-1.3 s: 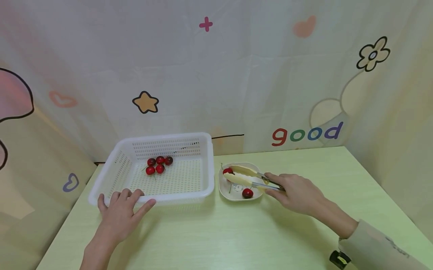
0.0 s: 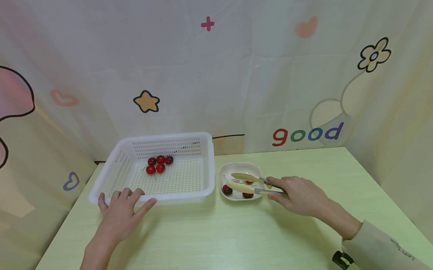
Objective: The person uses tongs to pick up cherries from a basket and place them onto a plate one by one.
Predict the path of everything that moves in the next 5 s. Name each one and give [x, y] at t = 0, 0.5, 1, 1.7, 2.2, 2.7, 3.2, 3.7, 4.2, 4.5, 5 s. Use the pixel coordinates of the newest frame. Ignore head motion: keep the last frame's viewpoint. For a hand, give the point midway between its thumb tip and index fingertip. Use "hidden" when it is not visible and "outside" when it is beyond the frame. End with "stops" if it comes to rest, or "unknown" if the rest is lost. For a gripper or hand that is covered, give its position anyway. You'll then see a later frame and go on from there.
yellow-tipped metal tongs: [256, 185] [254, 179] [251, 168] [238, 160] [219, 160] [208, 156] [195, 153] [182, 159] [177, 165] stops
right hand: [266, 185] [265, 180] [262, 171] [249, 163] [231, 161] [220, 157] [207, 155] [194, 161] [191, 168] stops

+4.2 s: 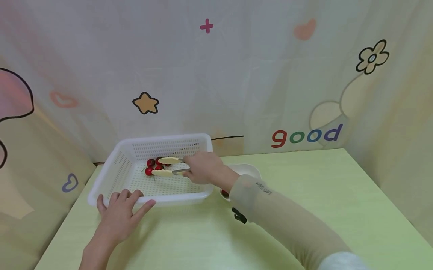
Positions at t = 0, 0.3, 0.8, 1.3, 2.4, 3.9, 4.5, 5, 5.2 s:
yellow-tipped metal tongs: [176, 167] [176, 167] [175, 168] [176, 168] [179, 171] [196, 164] [216, 160] [242, 162] [248, 163]
red cherry: [159, 168] [159, 168] [159, 168] [159, 170] [163, 174] [175, 165] [191, 156] [216, 155] [223, 156]
right hand: [190, 169] [188, 169] [189, 169] [190, 169] [191, 173] [209, 166] [228, 164] [253, 165] [259, 166]

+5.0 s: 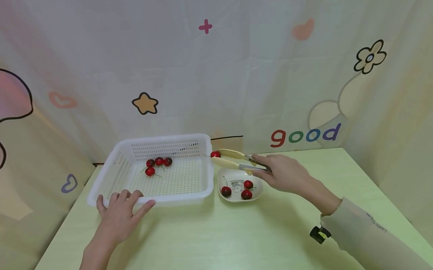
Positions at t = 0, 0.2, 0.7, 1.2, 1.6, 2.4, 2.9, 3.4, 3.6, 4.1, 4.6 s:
yellow-tipped metal tongs: [241, 162] [248, 163] [255, 167] [262, 172] [268, 175] [272, 176] [274, 177] [272, 175] [270, 173] [264, 168] [258, 164]
red cherry: [215, 155] [222, 156] [228, 159] [238, 166] [243, 168] [247, 170] [244, 178] stops
right hand: [252, 165] [258, 166] [264, 169] [272, 174] [276, 177] [280, 178] [281, 179] [280, 177] [278, 175] [273, 170] [267, 165]

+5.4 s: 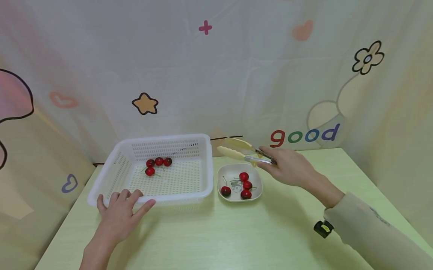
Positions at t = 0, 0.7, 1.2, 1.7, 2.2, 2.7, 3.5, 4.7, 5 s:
yellow-tipped metal tongs: [248, 154] [236, 154] [229, 156] [223, 156] [214, 156] [207, 156] [199, 156] [183, 161] [177, 165]
right hand: [258, 156] [246, 157] [239, 157] [233, 157] [225, 158] [219, 158] [211, 159] [194, 163] [189, 167]

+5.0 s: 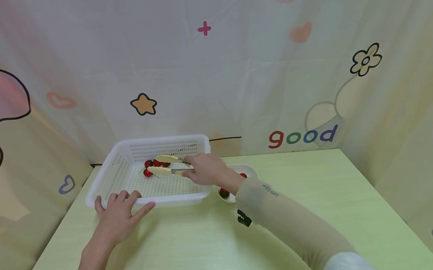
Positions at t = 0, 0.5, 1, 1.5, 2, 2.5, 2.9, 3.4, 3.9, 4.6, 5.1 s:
yellow-tipped metal tongs: [175, 166] [168, 170] [165, 171] [164, 172] [167, 171] [166, 169] [164, 169] [168, 167] [171, 168] [181, 170] [193, 169]
red cherry: [147, 173] [147, 173] [147, 173] [148, 172] [149, 171] [148, 169] [144, 169] [146, 166] [147, 167] [154, 166] [165, 163]
right hand: [188, 168] [183, 173] [180, 174] [177, 175] [180, 174] [180, 173] [178, 172] [183, 171] [186, 171] [195, 170] [206, 169]

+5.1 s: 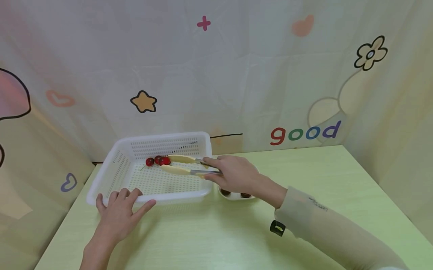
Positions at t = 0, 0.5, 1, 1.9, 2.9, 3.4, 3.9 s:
yellow-tipped metal tongs: [194, 167] [210, 165] [224, 164] [249, 167] [250, 179] [251, 178] [249, 172]
red cherry: [165, 161] [180, 156] [194, 155] [221, 156] [226, 173] [226, 177] [226, 177]
right hand: [207, 167] [223, 166] [237, 166] [258, 169] [258, 178] [258, 178] [258, 173]

